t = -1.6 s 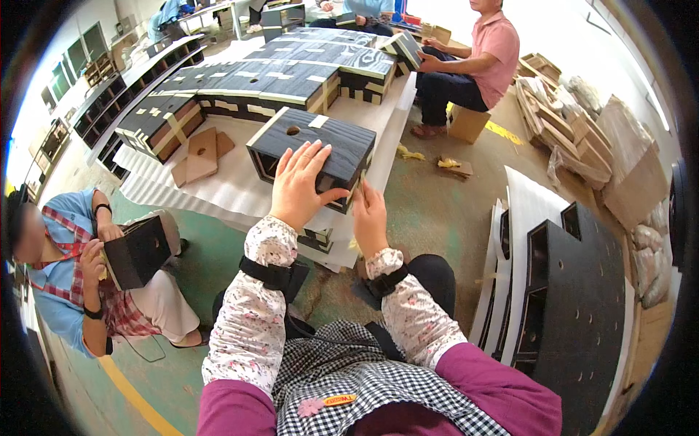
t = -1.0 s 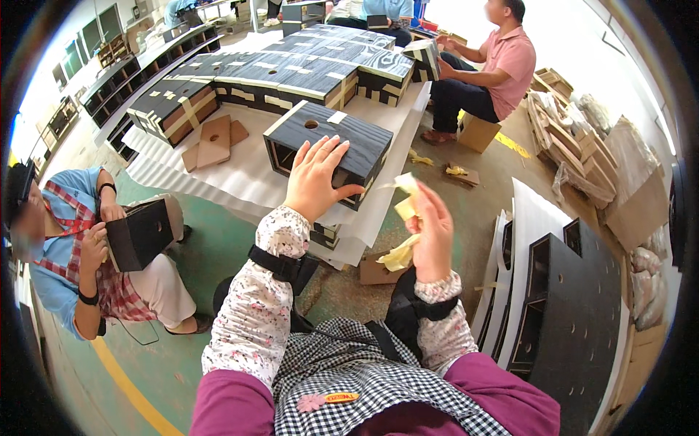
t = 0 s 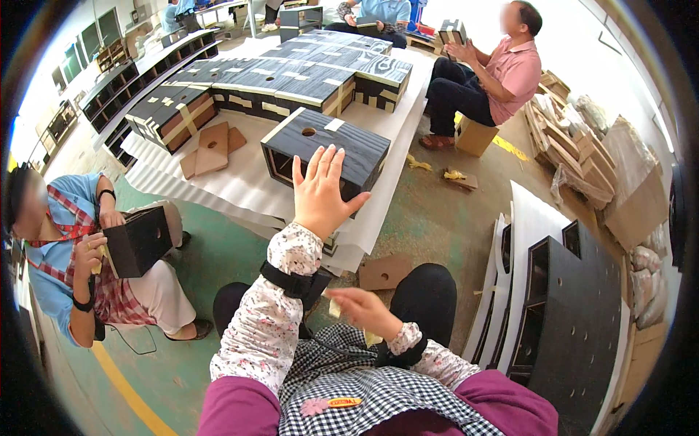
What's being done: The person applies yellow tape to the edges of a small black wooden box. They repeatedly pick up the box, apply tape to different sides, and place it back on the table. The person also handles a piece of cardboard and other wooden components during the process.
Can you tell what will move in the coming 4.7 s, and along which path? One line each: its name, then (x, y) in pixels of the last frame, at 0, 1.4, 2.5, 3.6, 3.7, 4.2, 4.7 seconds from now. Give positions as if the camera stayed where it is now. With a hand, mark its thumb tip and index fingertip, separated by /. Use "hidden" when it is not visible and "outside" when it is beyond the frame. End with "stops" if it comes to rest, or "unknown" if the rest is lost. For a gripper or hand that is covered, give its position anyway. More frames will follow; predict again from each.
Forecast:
bunch of yellow masking tape: (358, 325) (409, 206) (410, 193) (414, 190) (411, 189) (384, 222) (396, 214)
left hand: (366, 193)/(341, 152) (316, 190)/(300, 166) (317, 191)/(301, 167) (318, 192)/(301, 167) (317, 193)/(300, 167) (318, 193)/(303, 166) (304, 183)/(294, 169)
right hand: (341, 296)/(328, 291) (355, 205)/(351, 194) (354, 201)/(354, 195) (363, 203)/(363, 199) (361, 201)/(357, 195) (384, 206)/(393, 205) (401, 197)/(403, 187)

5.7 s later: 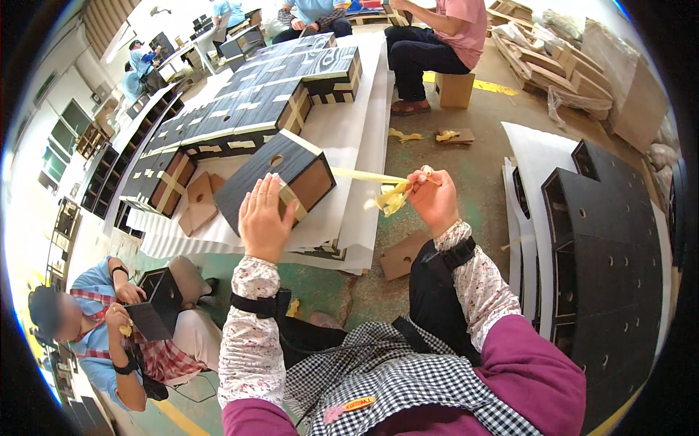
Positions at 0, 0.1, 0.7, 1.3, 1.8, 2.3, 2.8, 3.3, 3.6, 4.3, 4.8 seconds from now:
bunch of yellow masking tape: (392, 197) (397, 202) (418, 165) (291, 229) (307, 225) (317, 216) (353, 220) (358, 233) (328, 262) (355, 254) (387, 227)
brown board panel with a hole: (306, 193) (304, 200) (296, 205) (282, 210) stops
left hand: (293, 202)/(275, 177) (276, 202)/(267, 181) (267, 195)/(261, 182) (292, 248)/(284, 233) (300, 249)/(296, 232) (319, 248)/(301, 235) (342, 282)/(323, 275) (379, 323)/(377, 300) (324, 259)/(316, 245) (325, 285)/(323, 274) (357, 296)/(358, 269)
right hand: (433, 172)/(432, 177) (436, 170)/(436, 177) (456, 139)/(448, 133) (320, 211)/(305, 197) (338, 201)/(317, 208) (347, 208)/(336, 204) (351, 207)/(325, 205) (363, 202)/(336, 214) (330, 259)/(331, 261) (357, 225)/(344, 222) (389, 176)/(374, 176)

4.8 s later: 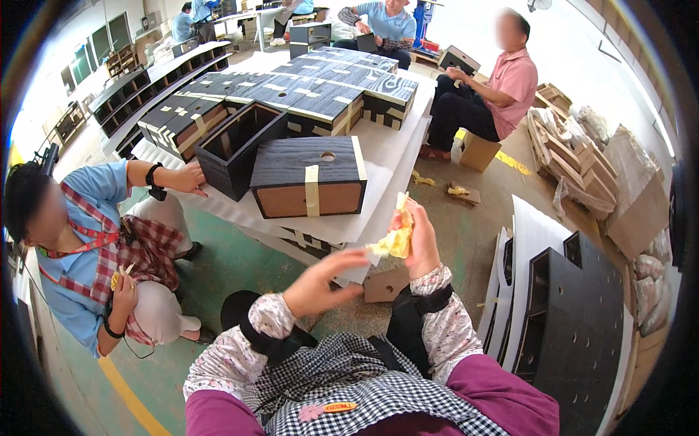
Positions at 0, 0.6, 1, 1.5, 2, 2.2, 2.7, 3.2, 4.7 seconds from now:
bunch of yellow masking tape: (394, 240) (382, 277) (382, 276) (325, 140) (322, 187) (327, 259) (371, 273) (389, 236) (337, 277)
brown board panel with a hole: (310, 199) (313, 201) (310, 200) (317, 199) (313, 207) (317, 199) (324, 201) (318, 185) (343, 230)
left hand: (357, 287)/(368, 264) (318, 187)/(311, 167) (310, 189)/(306, 167) (325, 185)/(310, 139) (314, 198)/(298, 156) (316, 194)/(299, 154) (326, 200)/(312, 159) (316, 182)/(304, 147) (321, 186)/(307, 156)
right hand: (410, 201)/(398, 197) (379, 243)/(375, 246) (375, 239)/(370, 246) (330, 139)/(336, 139) (327, 196)/(336, 198) (338, 269)/(339, 268) (375, 283)/(373, 272) (402, 247)/(394, 239) (326, 243)/(326, 236)

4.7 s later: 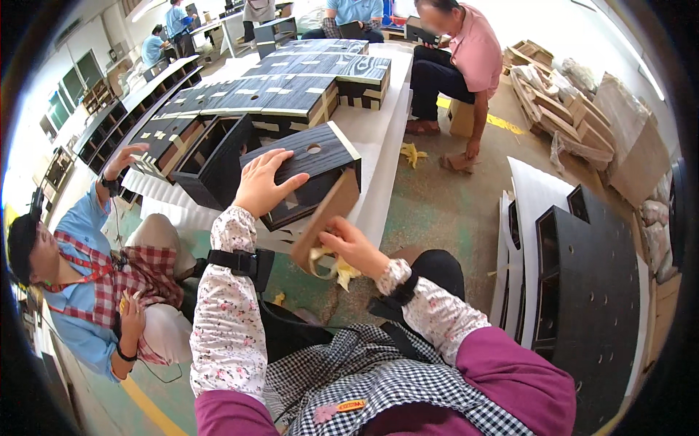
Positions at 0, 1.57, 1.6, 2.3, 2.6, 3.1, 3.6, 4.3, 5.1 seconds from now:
bunch of yellow masking tape: (339, 268) (367, 298) (366, 297) (365, 286) (365, 285) (382, 272) (395, 265) (379, 243) (392, 256)
brown board panel with a hole: (325, 218) (425, 244) (426, 244) (421, 250) stops
left hand: (304, 179)/(286, 152) (283, 189)/(277, 152) (284, 189)/(278, 151) (276, 196)/(278, 155) (270, 196)/(285, 156) (251, 186)/(266, 150) (355, 231)/(360, 222) (333, 208)/(346, 215) (343, 237)/(344, 227)
right hand: (321, 236)/(321, 229) (385, 282)/(385, 295) (385, 281)/(385, 294) (375, 288)/(373, 297) (365, 260)/(363, 272) (389, 244)/(386, 236) (411, 233)/(395, 210) (390, 250)/(382, 228) (402, 255)/(396, 238)

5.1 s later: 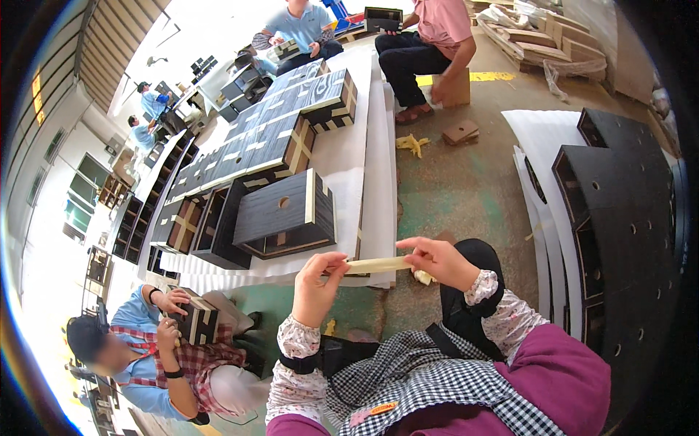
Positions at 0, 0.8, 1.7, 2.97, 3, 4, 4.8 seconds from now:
bunch of yellow masking tape: (399, 267) (378, 272) (402, 274) (403, 273) (403, 274) hidden (303, 180)
left hand: (344, 266)/(342, 257) (366, 266)/(366, 246) (319, 213)/(288, 200) (311, 197)/(305, 193) (312, 196)/(305, 193) (294, 199)/(288, 185) (294, 195)/(286, 182)
right hand: (409, 262)/(401, 247) (375, 278)/(372, 255) (396, 245)/(391, 252) (391, 258)/(387, 262) (390, 259)/(387, 262) (316, 195)/(313, 193) (315, 189)/(308, 182)

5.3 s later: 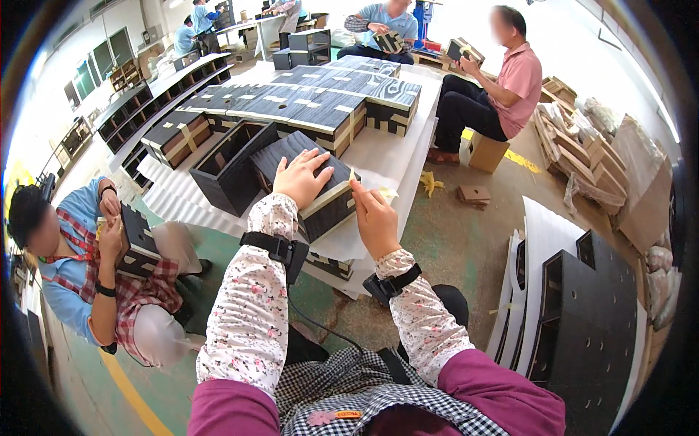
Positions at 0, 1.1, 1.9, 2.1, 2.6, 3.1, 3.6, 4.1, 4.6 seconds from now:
bunch of yellow masking tape: (383, 195) (349, 272) (412, 302) (413, 249) (371, 243) (368, 239) (375, 246) stops
right hand: (357, 197)/(353, 183) (354, 283)/(345, 265) (407, 275)/(411, 285) (379, 226)/(390, 226) (353, 208)/(359, 210) (352, 206)/(355, 210) (354, 206)/(355, 213) (355, 207)/(352, 213) (353, 206)/(359, 207)

